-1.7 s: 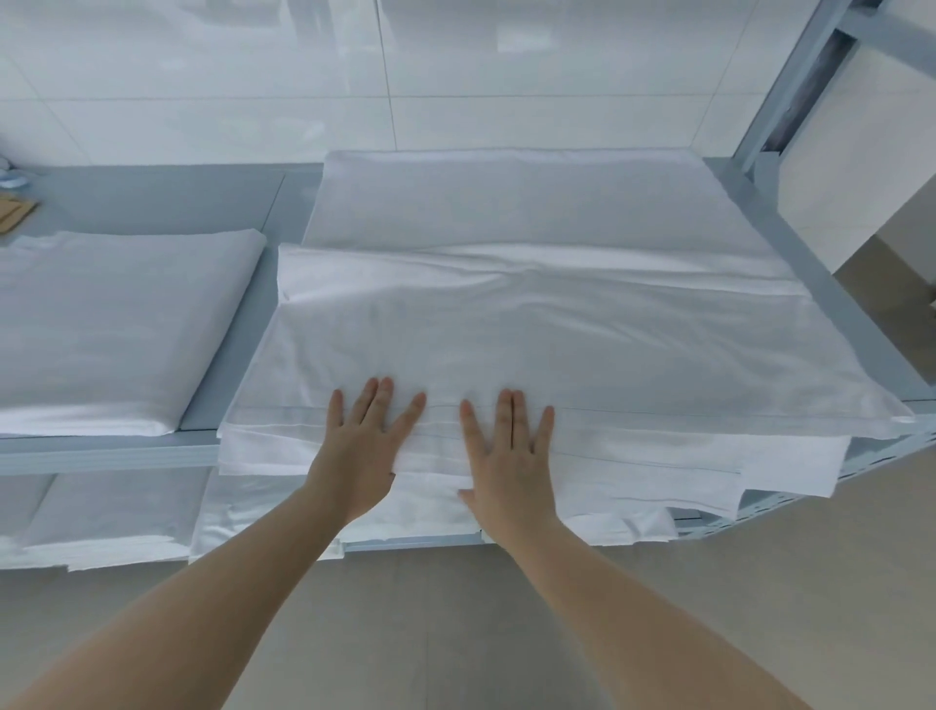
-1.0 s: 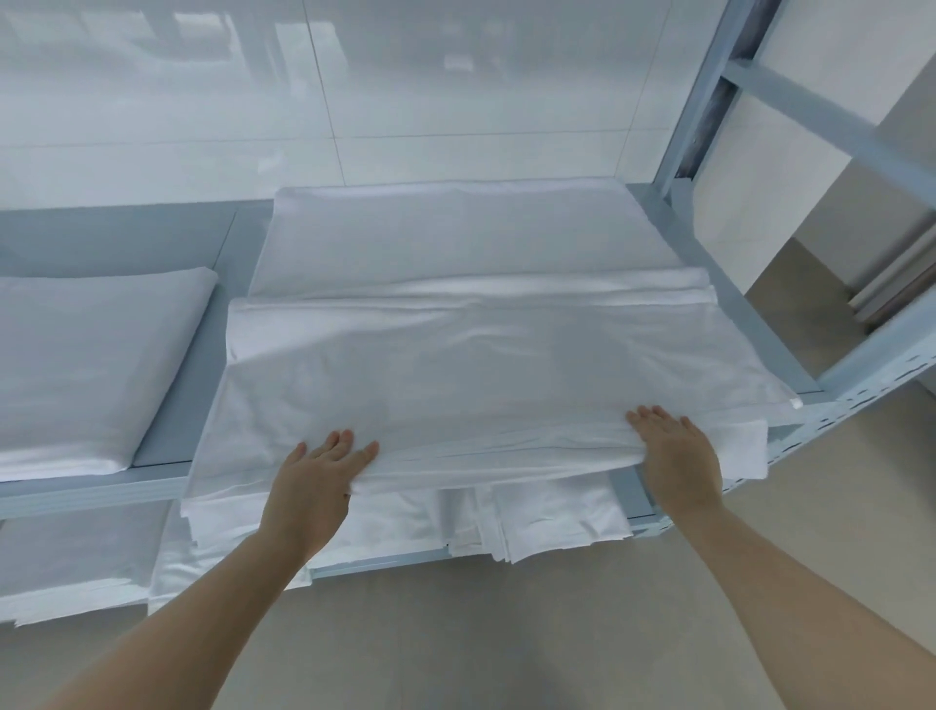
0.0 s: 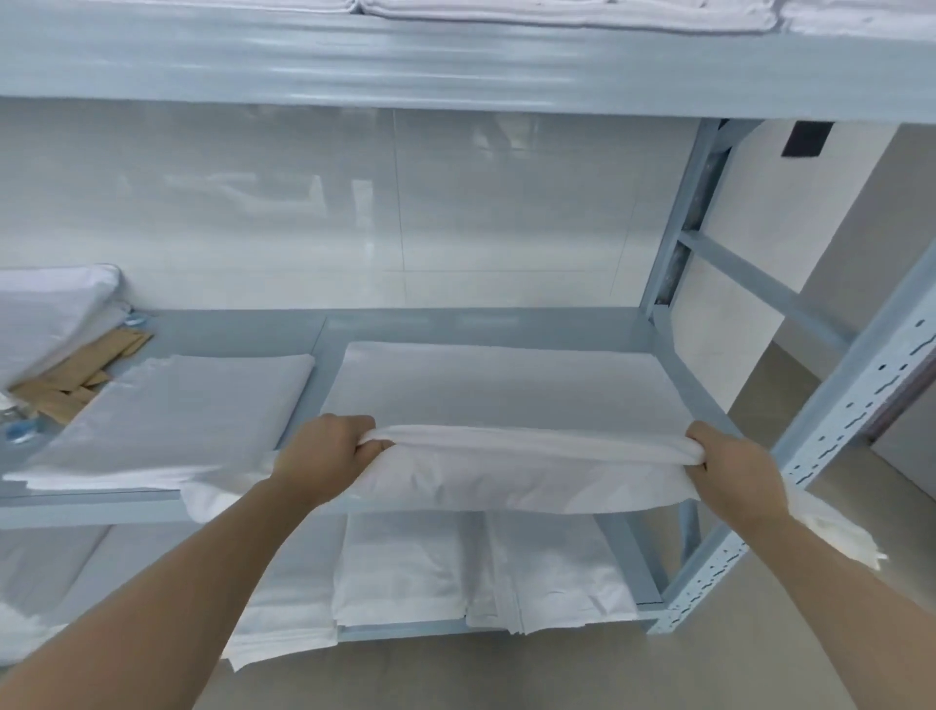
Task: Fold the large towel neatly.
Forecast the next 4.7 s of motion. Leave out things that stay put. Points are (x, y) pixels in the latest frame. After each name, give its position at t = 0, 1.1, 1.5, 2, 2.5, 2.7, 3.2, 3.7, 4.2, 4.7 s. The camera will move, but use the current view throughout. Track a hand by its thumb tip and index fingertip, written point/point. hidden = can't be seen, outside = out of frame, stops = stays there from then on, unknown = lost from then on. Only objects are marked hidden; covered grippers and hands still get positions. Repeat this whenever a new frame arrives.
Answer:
large white towel: (512, 432) (500, 435) (494, 427) (480, 420) (480, 423) (497, 428) stops
left hand: (385, 431)/(353, 451) (427, 365)/(401, 374) (427, 349)/(405, 362) (439, 353)/(435, 357) (415, 363)/(404, 347) (382, 357)/(372, 348) (396, 421)/(378, 402) (421, 435)/(403, 411) (350, 419)/(333, 399) (362, 419)/(335, 399)
right hand: (696, 459)/(699, 462) (563, 373)/(581, 378) (562, 356)/(583, 368) (512, 356)/(512, 354) (472, 364)/(470, 350) (484, 357)/(487, 348) (522, 404)/(528, 387) (490, 431)/(491, 409) (382, 431)/(366, 417) (396, 359)/(399, 346)

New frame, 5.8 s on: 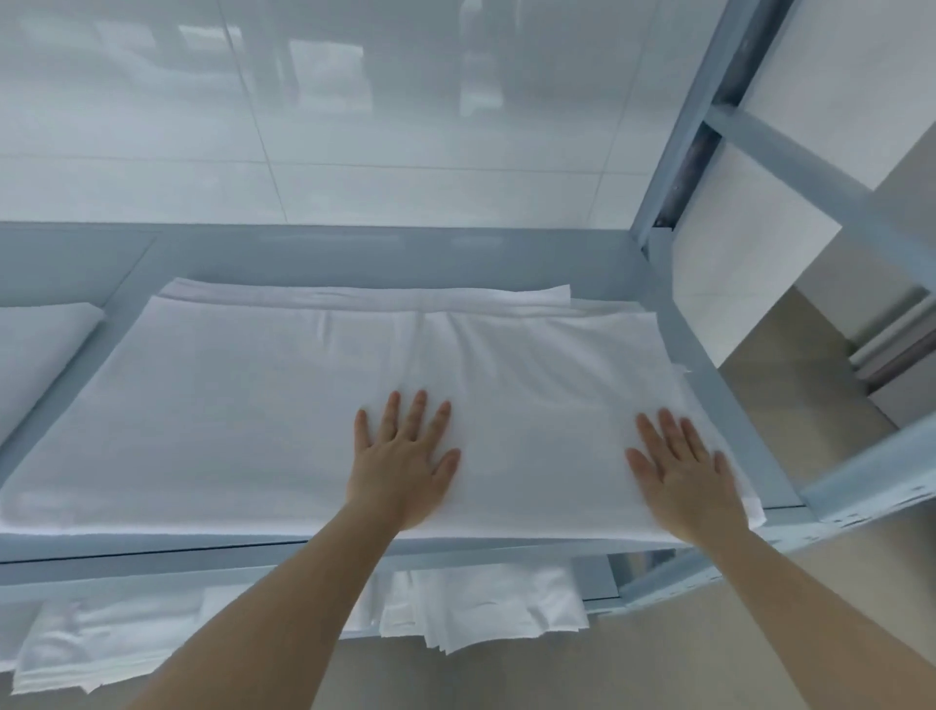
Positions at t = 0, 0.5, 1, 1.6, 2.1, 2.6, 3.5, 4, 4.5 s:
large white towel: (402, 410) (402, 410) (402, 410) (402, 410) (402, 410) (402, 410) (431, 402) (457, 417) (440, 440)
left hand: (452, 446)/(443, 397) (450, 350)/(450, 317) (451, 326)/(433, 295) (450, 321)/(410, 292) (437, 323)/(425, 330) (512, 427)/(481, 381) (549, 449)/(517, 394) (487, 473)/(471, 416) (380, 461)/(334, 419)
right hand: (635, 449)/(645, 410) (455, 387)/(458, 350) (532, 318)/(541, 295) (516, 357)/(520, 323) (548, 446)/(554, 394) (616, 442)/(615, 399) (528, 378)/(515, 341) (523, 423)/(526, 379) (482, 482)/(507, 433)

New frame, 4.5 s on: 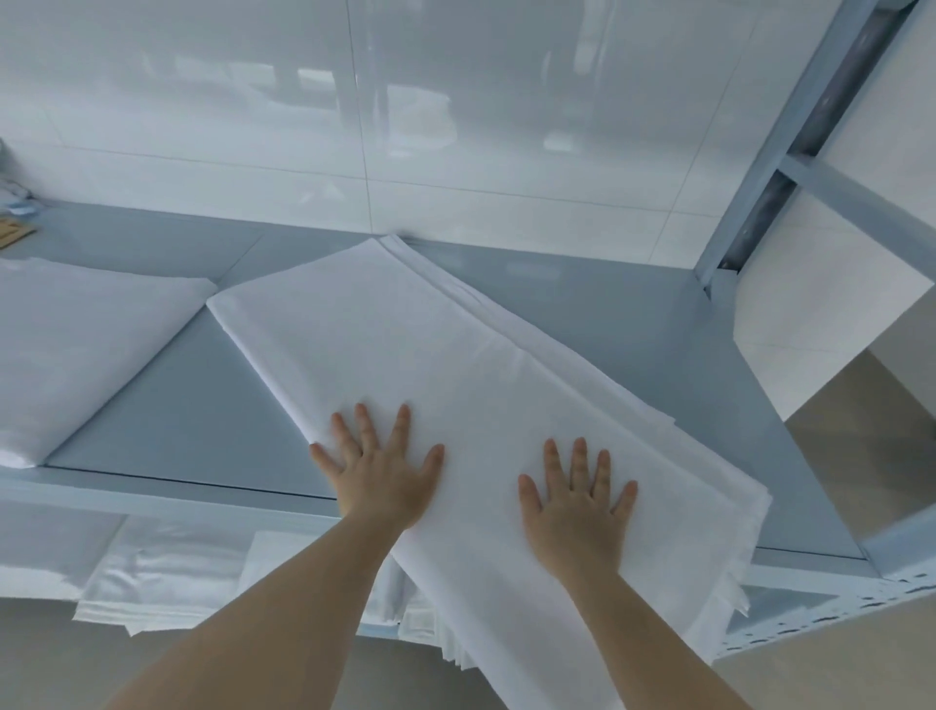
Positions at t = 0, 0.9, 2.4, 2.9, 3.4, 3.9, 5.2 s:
large white towel: (490, 439) (456, 418) (458, 439) (468, 444) (468, 444) (464, 461) (431, 517)
left hand: (437, 442)/(400, 401) (428, 437)/(405, 386) (401, 413)/(396, 372) (380, 459)/(374, 417) (333, 539)/(322, 478) (307, 580)/(327, 531) (109, 596)/(235, 559)
right hand: (529, 477)/(557, 437) (484, 385)/(489, 349) (491, 379)/(523, 356) (402, 497)/(418, 447) (409, 496)/(423, 449) (383, 534)/(394, 479) outside/(561, 699)

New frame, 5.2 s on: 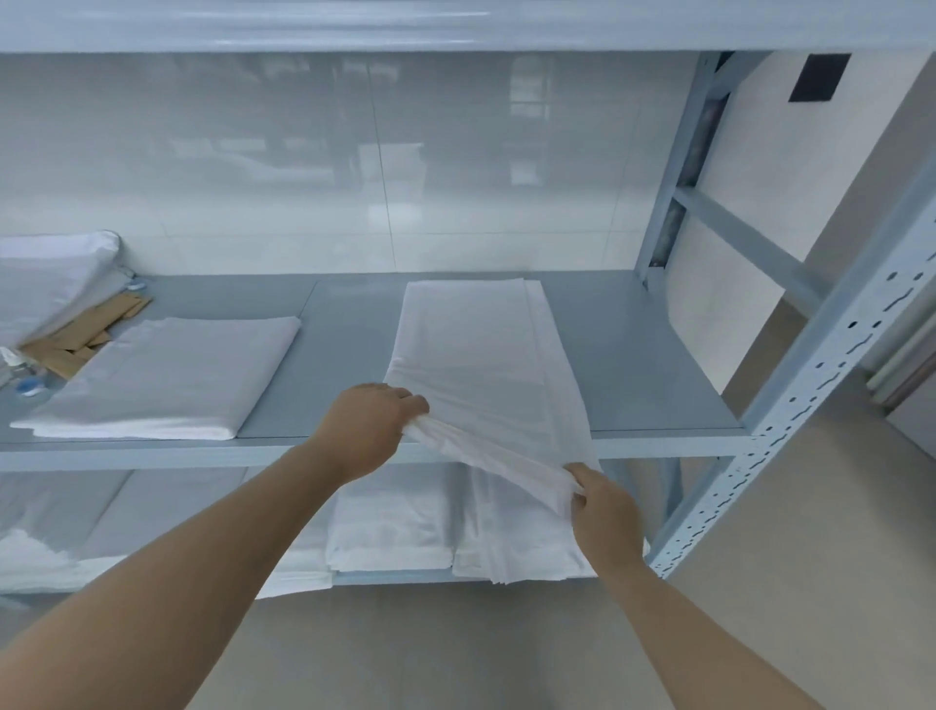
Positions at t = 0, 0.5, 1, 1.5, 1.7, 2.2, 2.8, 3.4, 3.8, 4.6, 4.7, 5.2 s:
large white towel: (490, 403) (484, 373) (489, 364) (478, 384) (480, 383) (481, 377) (487, 386) (487, 386) (487, 386) (482, 383) (481, 381) (453, 382)
left hand: (386, 416)/(423, 406) (356, 319)/(373, 310) (396, 269)/(390, 272) (415, 313)/(410, 315) (416, 321)/(416, 318) (412, 308)/(411, 305) (442, 319)/(425, 307) (452, 362)/(445, 341) (426, 376)/(418, 362) (437, 389)/(422, 358) (434, 387)/(419, 356) (424, 402)/(393, 377)
right hand: (583, 493)/(562, 467) (575, 335)/(581, 330) (541, 274)/(555, 279) (513, 315)/(515, 316) (516, 323)/(520, 321) (510, 304)/(515, 305) (479, 321)/(481, 309) (459, 360)/(457, 343) (524, 374)/(539, 357) (523, 396)/(540, 375) (525, 396)/(541, 376) (512, 378)/(516, 357)

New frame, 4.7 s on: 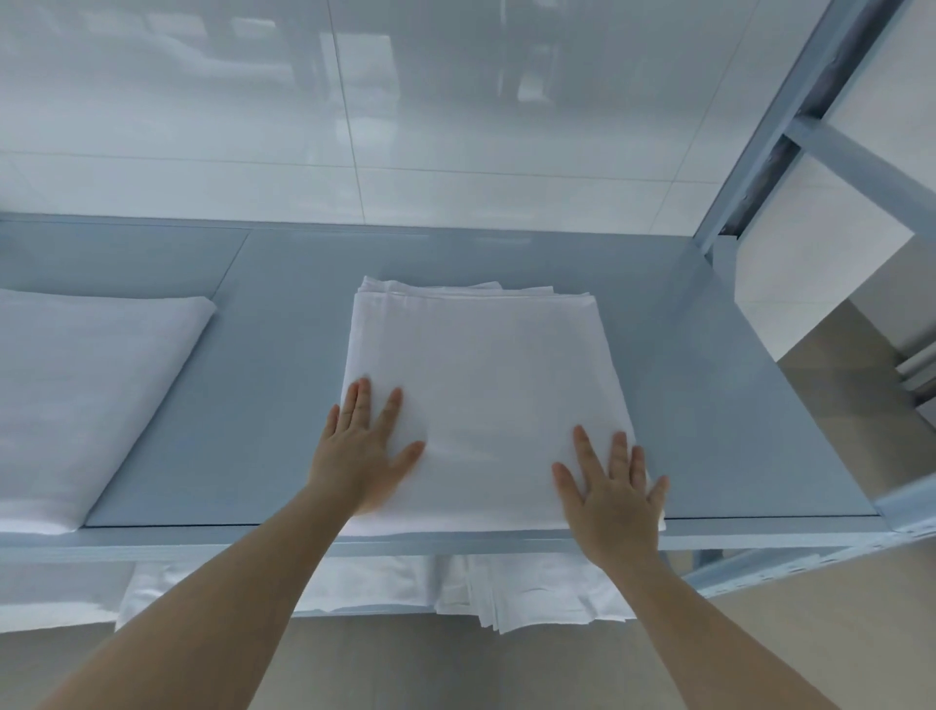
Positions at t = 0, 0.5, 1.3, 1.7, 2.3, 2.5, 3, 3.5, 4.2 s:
large white towel: (486, 403) (445, 407) (354, 406) (323, 406) (331, 390) (322, 391) stops
left hand: (417, 438)/(394, 382) (400, 470)/(350, 422) (256, 441)/(239, 385) (234, 428)/(220, 374) (289, 315)/(277, 284) (283, 343)/(279, 310) (248, 433)/(242, 383) (182, 441)/(164, 402) outside
right hand: (564, 469)/(586, 425) (539, 422)/(544, 386) (387, 458)/(424, 420) (369, 449)/(410, 414) (393, 319)/(418, 297) (392, 348)/(421, 325) (359, 441)/(390, 399) (362, 453)/(388, 422) (145, 429)/(177, 403)

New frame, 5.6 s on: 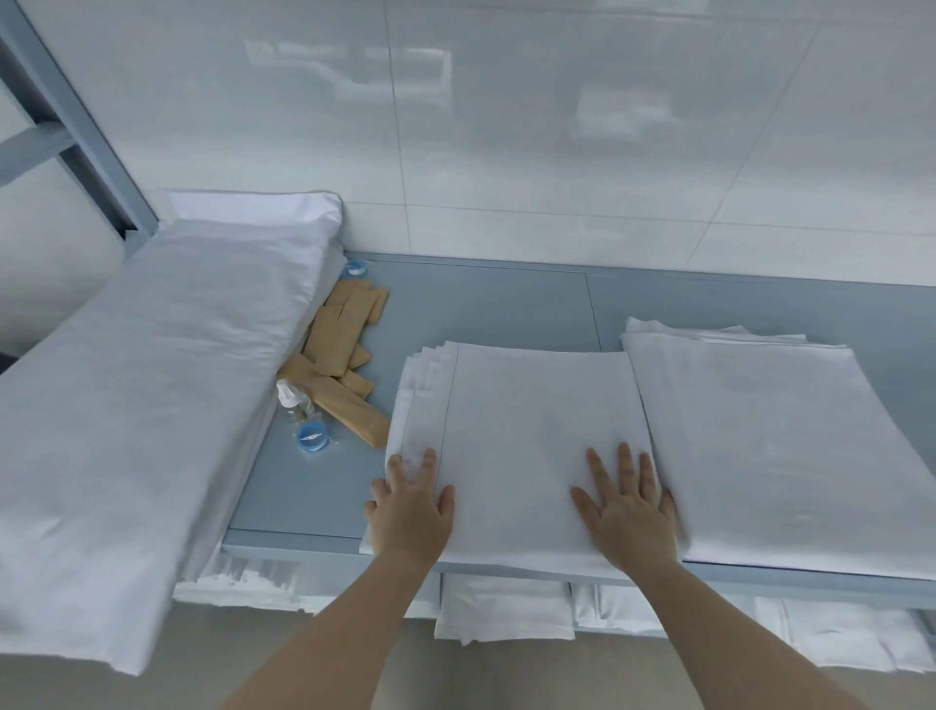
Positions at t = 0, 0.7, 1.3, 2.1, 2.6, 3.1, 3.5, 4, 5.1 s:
folded white hemmed towel: (519, 454) (521, 489) (511, 515) (553, 455) (844, 428) (798, 430) (826, 435) (815, 439) (829, 453)
left hand: (445, 480)/(425, 446) (431, 501)/(409, 465) (428, 494)/(410, 455) (453, 430)/(448, 382) (737, 404)/(727, 360) (714, 435)/(680, 398) (736, 424)/(709, 388) (723, 443)/(699, 416) (871, 553)/(847, 500)
right hand: (578, 486)/(595, 444) (591, 510)/(612, 469) (574, 521)/(632, 470) (662, 442)/(684, 389) outside (898, 452)/(912, 416) (926, 444)/outside (923, 463)/(929, 430) (890, 561)/(877, 516)

